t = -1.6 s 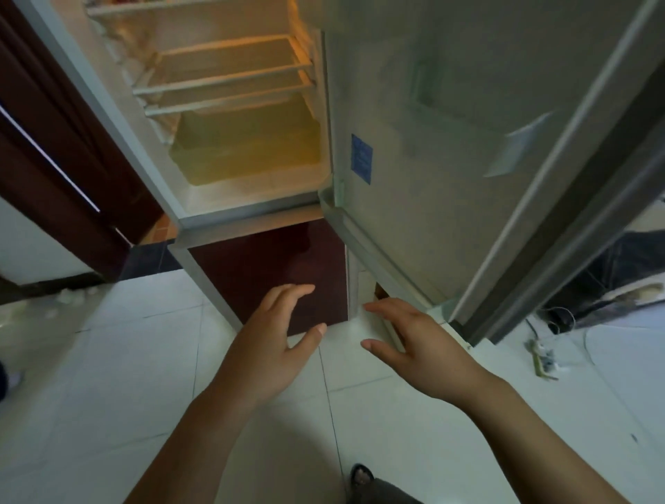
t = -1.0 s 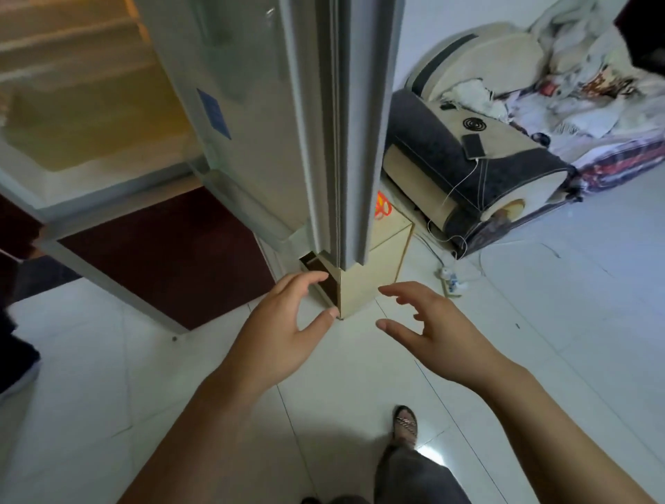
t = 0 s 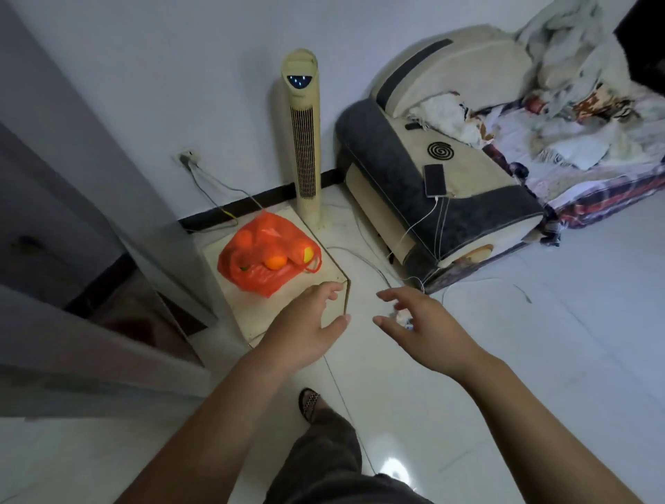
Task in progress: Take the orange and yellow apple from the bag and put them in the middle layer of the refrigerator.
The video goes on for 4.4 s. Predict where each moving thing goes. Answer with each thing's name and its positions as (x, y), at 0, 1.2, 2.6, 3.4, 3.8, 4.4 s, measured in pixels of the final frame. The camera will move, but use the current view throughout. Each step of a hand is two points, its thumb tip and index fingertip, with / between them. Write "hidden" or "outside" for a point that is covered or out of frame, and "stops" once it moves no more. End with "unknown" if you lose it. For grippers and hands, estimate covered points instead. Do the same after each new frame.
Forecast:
red plastic bag: (264, 253) (264, 253) (263, 239) (263, 249) (268, 246) (271, 249)
left hand: (351, 313)/(345, 281) (260, 223)/(255, 218) (262, 245)/(251, 241) (288, 258)/(278, 254) (294, 262)/(275, 249) (302, 259)/(277, 245)
right hand: (374, 316)/(374, 291) (294, 204)/(290, 208) (273, 225)/(267, 218) (269, 234)/(265, 230) (295, 230)/(291, 233) (297, 222)/(295, 228)

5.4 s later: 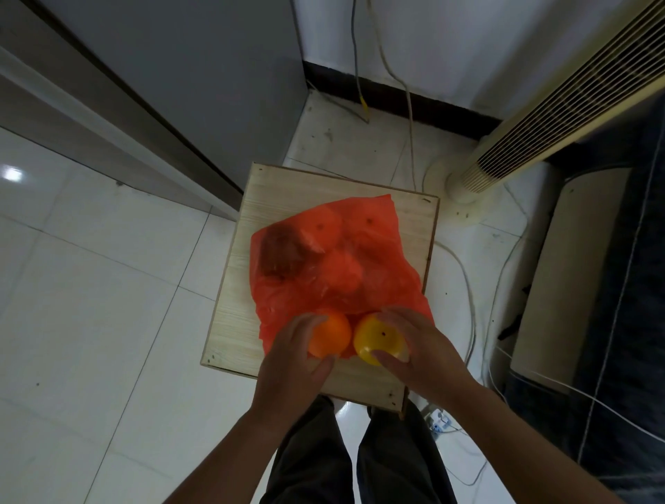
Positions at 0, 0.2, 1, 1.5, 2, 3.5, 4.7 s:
orange: (328, 334) (329, 334) (315, 336) (238, 317) hidden hidden hidden
yellow apple: (378, 339) (378, 339) (371, 342) (387, 313) hidden hidden hidden
left hand: (339, 353)/(328, 311) (342, 353)/(334, 305) (333, 356)/(305, 303) (274, 341)/(220, 264) unknown
right hand: (373, 353)/(375, 312) (369, 350)/(375, 306) (361, 366)/(364, 312) (364, 357)/(403, 245) unknown

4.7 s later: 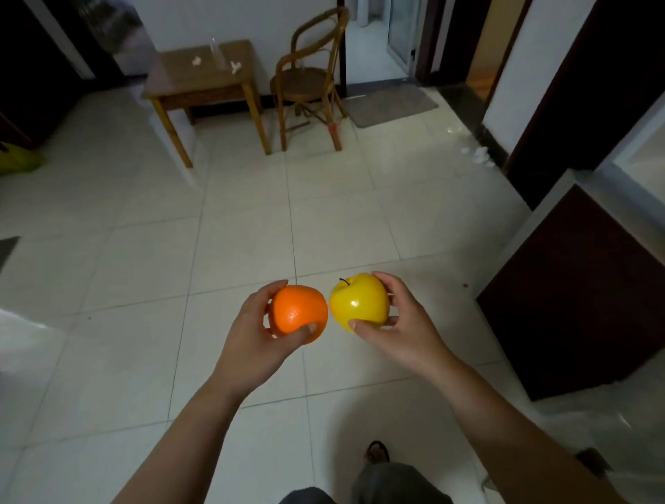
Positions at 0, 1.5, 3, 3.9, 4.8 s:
orange: (298, 313) (657, 104) outside outside outside
yellow apple: (359, 302) outside outside outside outside
left hand: (313, 331)/(287, 279) outside outside outside outside
right hand: (351, 323)/(371, 273) outside outside outside outside

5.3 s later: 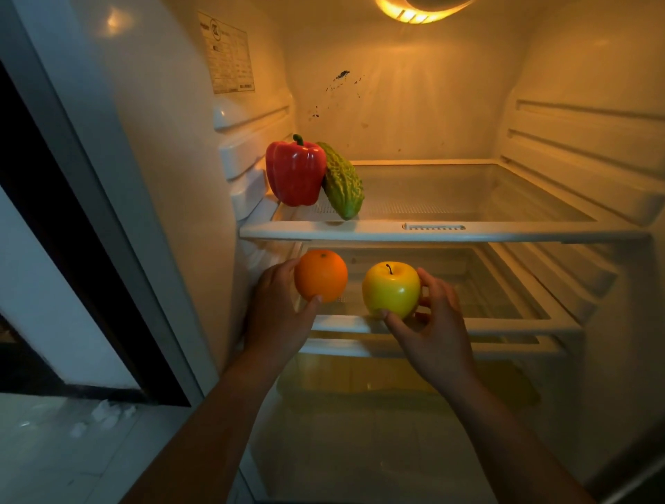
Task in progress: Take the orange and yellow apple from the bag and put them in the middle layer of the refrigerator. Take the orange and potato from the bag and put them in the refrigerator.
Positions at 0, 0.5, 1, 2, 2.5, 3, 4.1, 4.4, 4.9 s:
yellow apple: (391, 290) (378, 286) (371, 278) (370, 274) (370, 274) (370, 274) (370, 274) hidden hidden
left hand: (323, 296)/(300, 255) (330, 299)/(305, 255) (331, 300)/(305, 256) (328, 305)/(299, 261) (331, 352)/(306, 310) (337, 438)/(327, 382) outside unknown
right hand: (382, 314)/(416, 267) (368, 313)/(398, 261) (361, 303)/(392, 255) (366, 308)/(397, 263) (380, 349)/(395, 312) (377, 456)/(395, 407) unknown

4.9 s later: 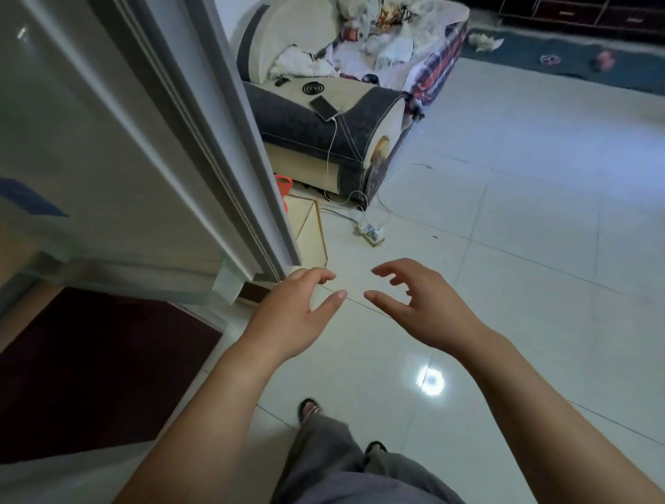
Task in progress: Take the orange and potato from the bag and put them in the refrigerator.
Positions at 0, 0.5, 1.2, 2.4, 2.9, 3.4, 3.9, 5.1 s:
red plastic bag: (283, 187) (283, 187) (283, 187) (283, 187) (283, 187) (257, 218) (267, 222) (260, 218)
left hand: (343, 289)/(337, 270) (382, 202)/(373, 196) (391, 132)/(378, 134) (257, 135)/(251, 141) (245, 170)/(237, 173) (232, 200)/(219, 206) (253, 205)/(229, 215) (254, 210)/(239, 219)
right hand: (364, 291)/(369, 270) (397, 199)/(399, 190) (417, 122)/(408, 120) (278, 119)/(269, 121) (250, 162)/(243, 166) (231, 201)/(218, 200) (250, 202)/(237, 201) (258, 200)/(244, 200)

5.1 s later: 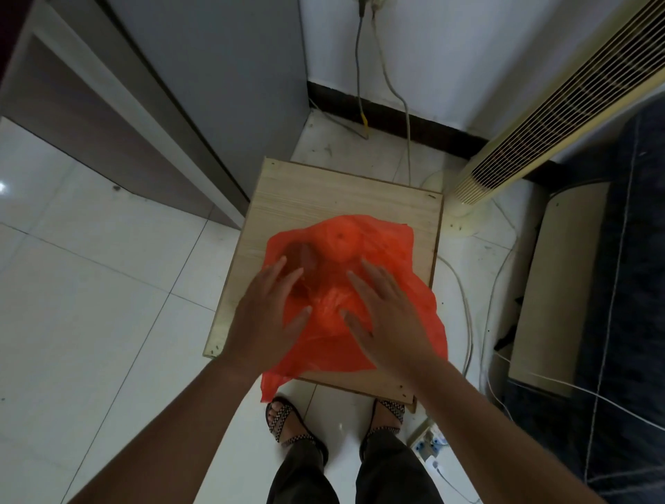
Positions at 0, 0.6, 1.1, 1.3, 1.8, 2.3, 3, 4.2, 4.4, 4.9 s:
red plastic bag: (343, 291) (337, 291) (340, 284) (332, 279) (341, 280) (337, 278) (342, 269) (346, 279) (349, 282) (353, 286)
orange: (337, 310) (331, 308) (331, 308) (331, 308) (331, 308) (331, 308) (332, 306) (332, 320) (346, 326) (359, 335)
left hand: (315, 302)/(301, 264) (310, 260)/(304, 235) (284, 252)/(290, 237) (279, 259)/(286, 243) (313, 293)/(310, 261) (266, 295)/(282, 282) (303, 288)/(285, 249) (283, 309)/(282, 273) (286, 314)/(285, 278) (316, 323)/(314, 284)
right hand: (341, 307)/(348, 265) (335, 237)/(340, 209) (346, 247)/(346, 224) (316, 289)/(311, 257) (325, 239)/(327, 217) (337, 302)/(336, 275) (326, 309)/(336, 269) (320, 339)/(338, 289) (332, 352)/(349, 300) (340, 363)/(367, 310)

